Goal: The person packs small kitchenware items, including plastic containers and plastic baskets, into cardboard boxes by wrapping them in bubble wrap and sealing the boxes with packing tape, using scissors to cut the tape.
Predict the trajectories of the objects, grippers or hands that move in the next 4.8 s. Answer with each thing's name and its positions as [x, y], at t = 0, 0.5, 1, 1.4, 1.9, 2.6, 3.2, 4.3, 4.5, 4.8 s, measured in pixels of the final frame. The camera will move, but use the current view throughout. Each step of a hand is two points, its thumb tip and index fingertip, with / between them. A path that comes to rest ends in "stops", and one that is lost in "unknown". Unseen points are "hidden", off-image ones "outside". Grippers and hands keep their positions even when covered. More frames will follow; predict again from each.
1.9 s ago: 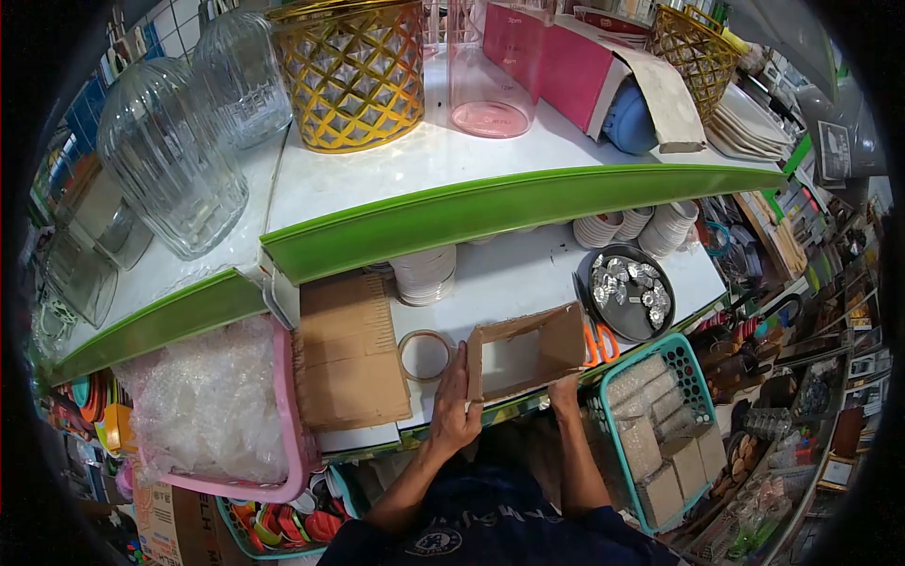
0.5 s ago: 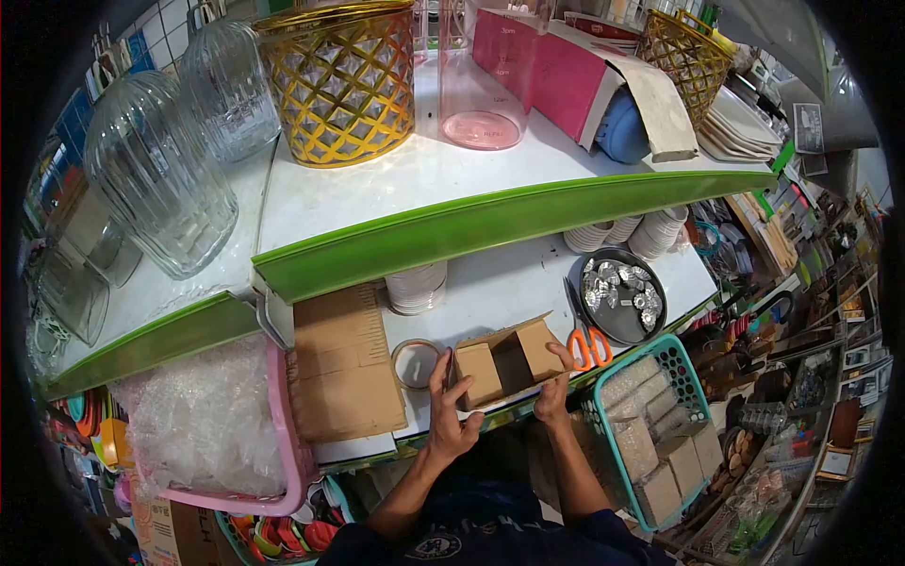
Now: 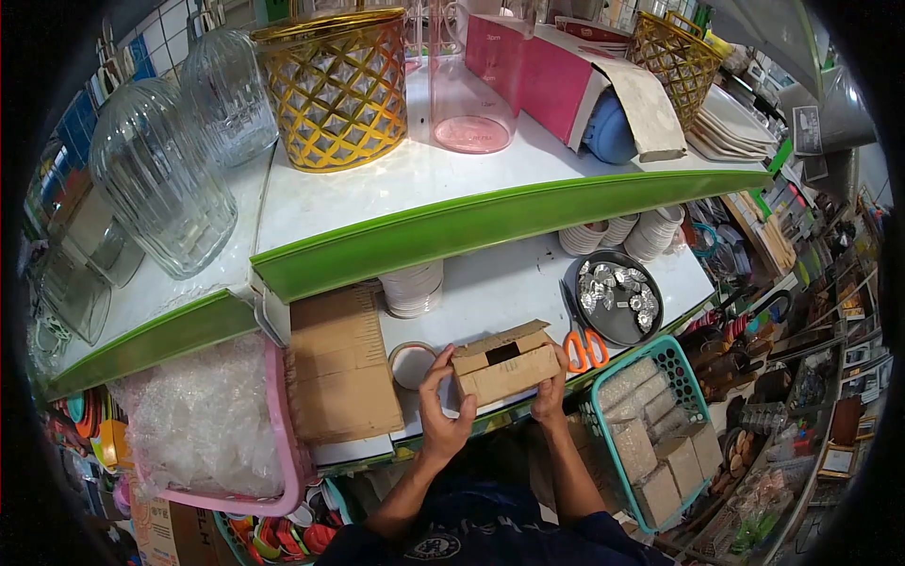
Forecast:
roll of clear tape: [413, 366] [413, 366] [413, 366] [413, 366] [413, 366] [436, 385] [444, 411] [456, 422] [451, 421] [457, 424]
left hand: [471, 392]/[458, 373] [472, 392]/[455, 367] [475, 390]/[457, 367] [482, 390]/[466, 366] [482, 400]/[463, 362] [451, 426]/[459, 402] [450, 432]/[438, 405] [460, 453]/[450, 416] [464, 452]/[464, 433] [469, 460]/[464, 448]
right hand: [539, 378]/[541, 342] [545, 382]/[546, 342] [553, 374]/[550, 335] [549, 362]/[538, 338] [551, 354]/[547, 337] [546, 354]/[548, 335] [554, 357]/[557, 330] [462, 459]/[453, 435] [462, 460]/[453, 436] [465, 453]/[452, 429]

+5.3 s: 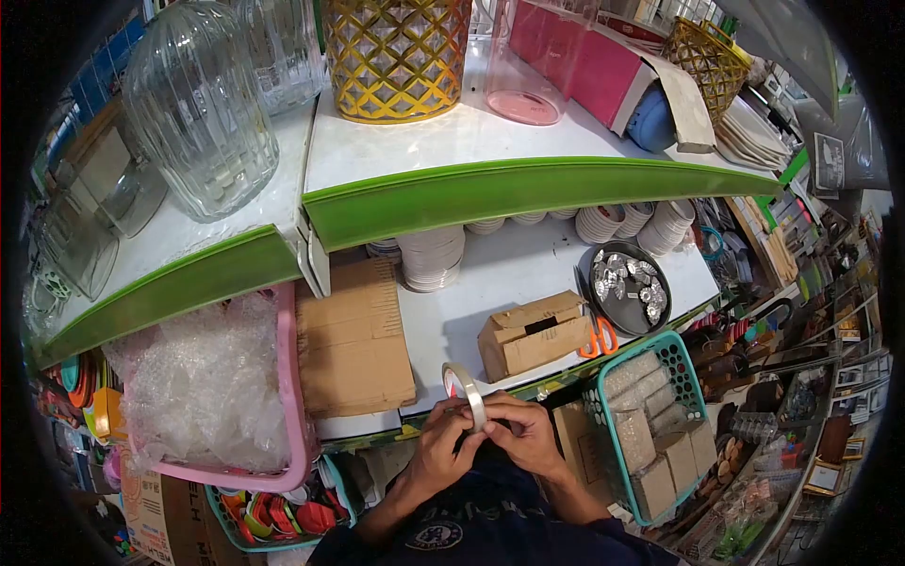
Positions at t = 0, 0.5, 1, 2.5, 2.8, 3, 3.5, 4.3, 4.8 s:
roll of clear tape: [465, 396] [460, 396] [463, 400] [482, 413] [486, 415] [485, 416] [478, 411] [467, 406] [464, 401]
orange-handled scissors: [595, 323] [595, 323] [595, 323] [595, 323] [595, 323] [595, 323] [595, 323] [592, 323] [595, 341]
left hand: [483, 432]/[476, 421] [480, 429]/[470, 422] [484, 430]/[479, 418] [492, 419]/[482, 394] [496, 421]/[486, 396] [493, 420]/[486, 400] [477, 420]/[477, 419] [469, 419]/[469, 417] [462, 411]/[463, 411]
right hand: [481, 427]/[469, 411] [478, 420]/[467, 407] [493, 416]/[492, 405] [495, 415]/[496, 411] [501, 418]/[500, 413] [503, 420]/[501, 413] [595, 368]/[591, 366] [588, 344]/[605, 323] [600, 356]/[607, 336]

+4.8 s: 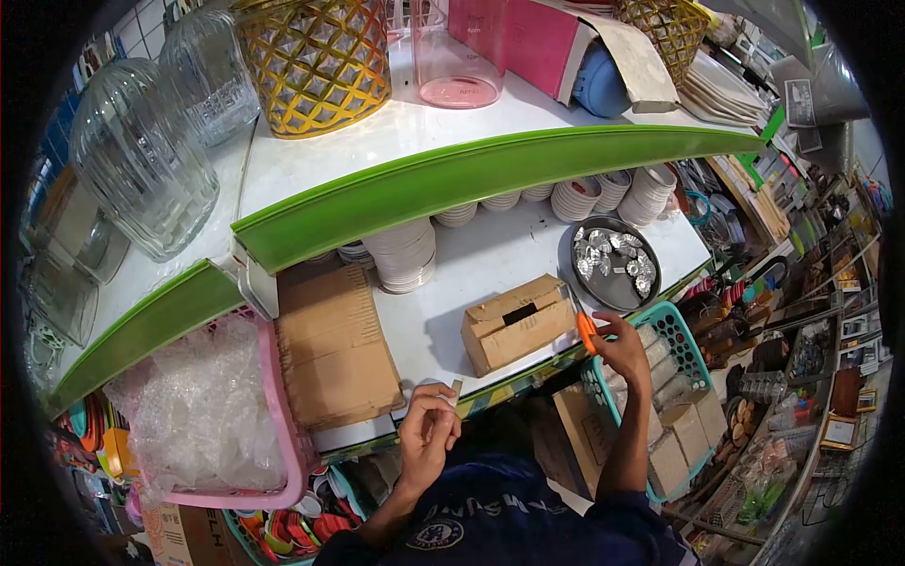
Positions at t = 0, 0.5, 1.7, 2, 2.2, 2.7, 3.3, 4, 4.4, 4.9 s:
roll of clear tape: [448, 400] [446, 398] [438, 400] [443, 402] [449, 407] [431, 381] [423, 373] stops
orange-handled scissors: [583, 323] [620, 346] [516, 424] [519, 426] [519, 429] [585, 377] [586, 345] [564, 325] [564, 296] [564, 296]
left hand: [446, 411]/[448, 411] [440, 403]/[445, 405] [443, 404]/[442, 402] [450, 407]/[449, 405] [451, 410]/[451, 408] [490, 422]/[450, 384] [490, 418]/[463, 366] [486, 423]/[453, 368] [485, 429]/[431, 359] [509, 435]/[454, 364]
right hand: [590, 338]/[596, 315] [613, 376]/[619, 342] [540, 444]/[521, 403] [545, 446]/[525, 406] [544, 446]/[526, 409] [578, 402]/[583, 358] [589, 362]/[600, 334] [568, 327]/[576, 299] [569, 329]/[577, 307] [523, 415]/[517, 399]

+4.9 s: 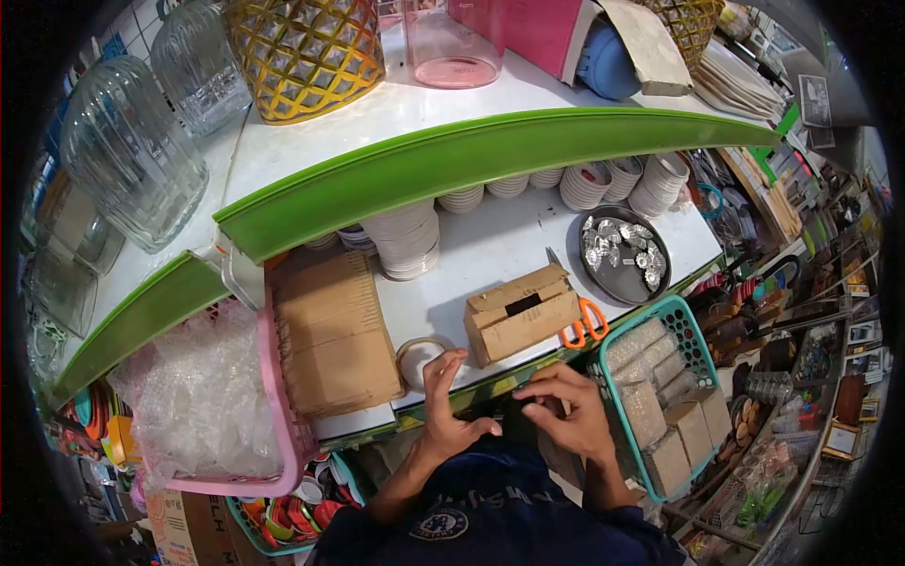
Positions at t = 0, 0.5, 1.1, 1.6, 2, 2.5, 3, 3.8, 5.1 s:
small brown cardboard box: [520, 316] [520, 316] [515, 326] [512, 331] [512, 331] [513, 332] [513, 331] [513, 332] [502, 334]
left hand: [508, 430]/[453, 356] [512, 410]/[464, 347] [493, 369]/[460, 304] [478, 356]/[466, 328] [477, 356]/[463, 331] [471, 354]/[464, 332] [472, 355]/[464, 332] [478, 355]/[467, 332] [490, 379]/[474, 352]
right hand: [522, 410]/[517, 393] [520, 402]/[521, 394] [560, 332]/[585, 290] [552, 340]/[579, 300] stops

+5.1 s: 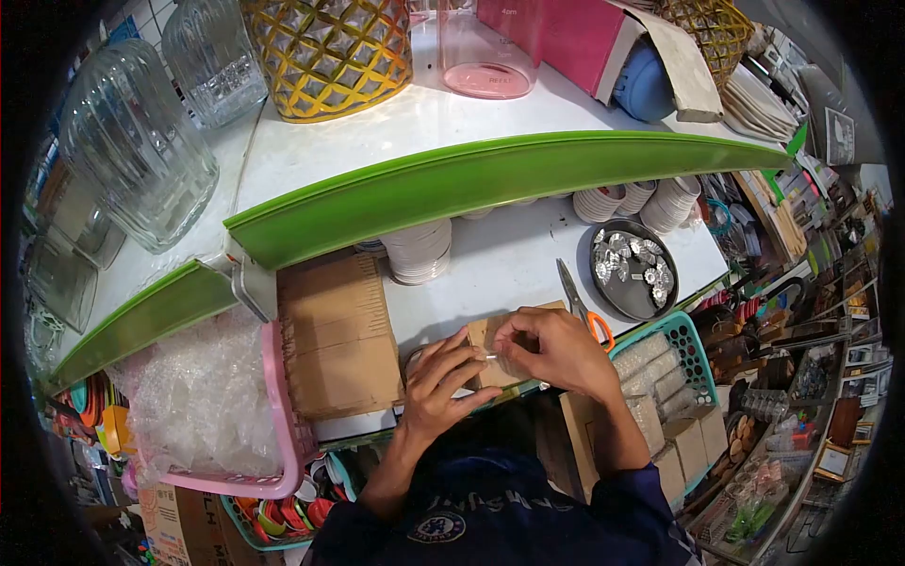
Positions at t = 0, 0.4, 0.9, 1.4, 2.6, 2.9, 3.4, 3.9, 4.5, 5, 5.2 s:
small brown cardboard box: [512, 347] [511, 345] [511, 346] [509, 346] [515, 343] [516, 343] [520, 340] [527, 387] [536, 349] [525, 337] [526, 334]
left hand: [497, 390]/[483, 364] [496, 390]/[485, 360] [496, 389]/[487, 362] [498, 388]/[487, 363] [499, 388]/[475, 351] [499, 390]/[483, 347] [504, 384]/[483, 348] [466, 354]/[473, 342] [463, 366]/[483, 354] [502, 398]/[519, 373] [521, 369]/[536, 346]
right hand: [506, 347]/[504, 338] [499, 348]/[500, 339] [492, 353]/[501, 338] [487, 346]/[499, 307] [503, 380]/[495, 359] [504, 382]/[501, 364] [577, 359]/[579, 349] [577, 363]/[578, 334] [577, 369]/[577, 315] [553, 369]/[558, 305] [553, 370]/[557, 305]

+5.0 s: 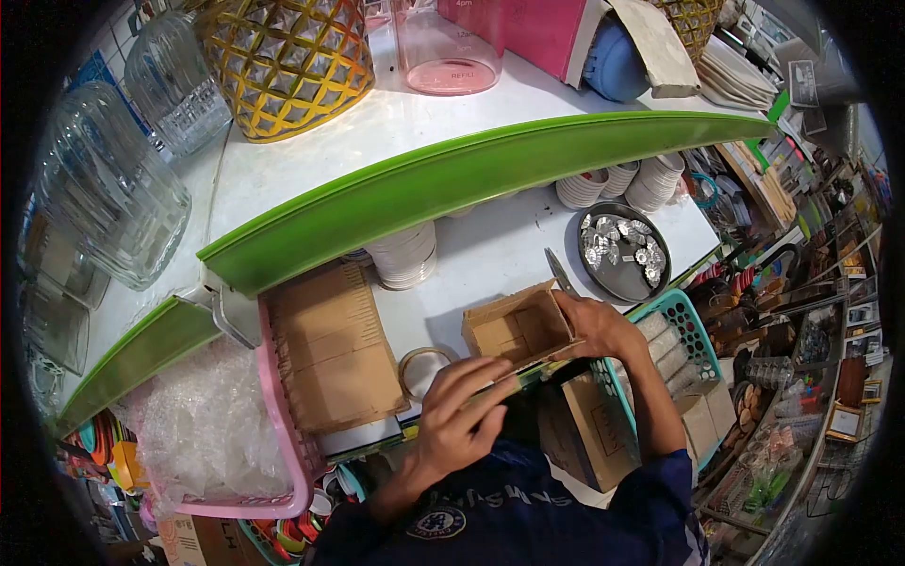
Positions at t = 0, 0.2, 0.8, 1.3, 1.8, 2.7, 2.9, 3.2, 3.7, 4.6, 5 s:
left hand: [500, 397]/[514, 371] [517, 366]/[530, 341] [522, 383]/[500, 306] [511, 372]/[498, 305] [519, 375]/[495, 305] [519, 362]/[489, 302] [520, 365]/[485, 302] [521, 372]/[497, 323] [476, 419]/[475, 413] [339, 534]/[335, 530] [329, 539]/[310, 539]
right hand: [551, 361]/[550, 295] [551, 362]/[549, 296] [559, 346]/[548, 300] [528, 363]/[515, 323] [548, 363]/[536, 289] [541, 355]/[537, 283] [544, 356]/[538, 284] [557, 357]/[555, 283] [565, 362]/[561, 349] [353, 533]/[351, 530] [334, 520]/[327, 513]

